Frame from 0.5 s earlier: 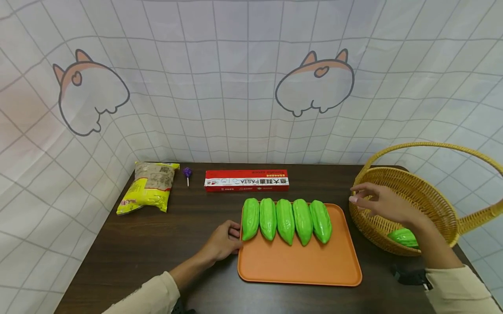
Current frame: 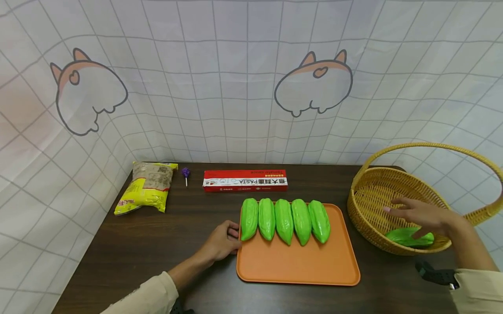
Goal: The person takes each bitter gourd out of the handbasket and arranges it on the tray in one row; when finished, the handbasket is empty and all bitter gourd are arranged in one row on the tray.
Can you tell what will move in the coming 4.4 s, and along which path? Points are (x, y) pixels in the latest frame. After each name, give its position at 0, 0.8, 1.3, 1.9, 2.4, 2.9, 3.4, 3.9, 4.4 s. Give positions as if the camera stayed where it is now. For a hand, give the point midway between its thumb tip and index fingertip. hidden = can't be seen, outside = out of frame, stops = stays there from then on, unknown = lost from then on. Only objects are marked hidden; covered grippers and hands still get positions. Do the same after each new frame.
green bitter gourd: (409, 237) (409, 226) (408, 227) (406, 228) (400, 224) (398, 225) (400, 224) (401, 218) (401, 211)
right hand: (382, 203) (383, 190) unknown

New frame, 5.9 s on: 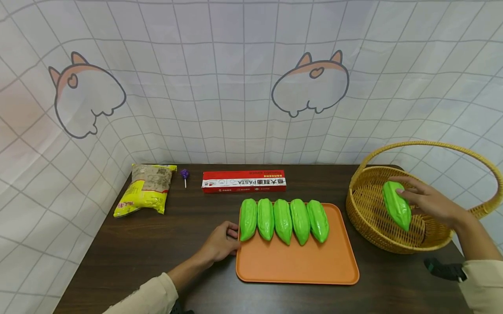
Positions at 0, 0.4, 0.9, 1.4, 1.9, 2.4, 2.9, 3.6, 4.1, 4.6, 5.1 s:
green bitter gourd: (397, 205) (393, 206) (385, 208) (367, 215) (345, 224) (338, 224) (337, 225) (338, 226) (338, 226) (336, 223) (335, 220)
right hand: (387, 182) (384, 187) (377, 190) (360, 197) (337, 207) (329, 207) (329, 206) (332, 214) stops

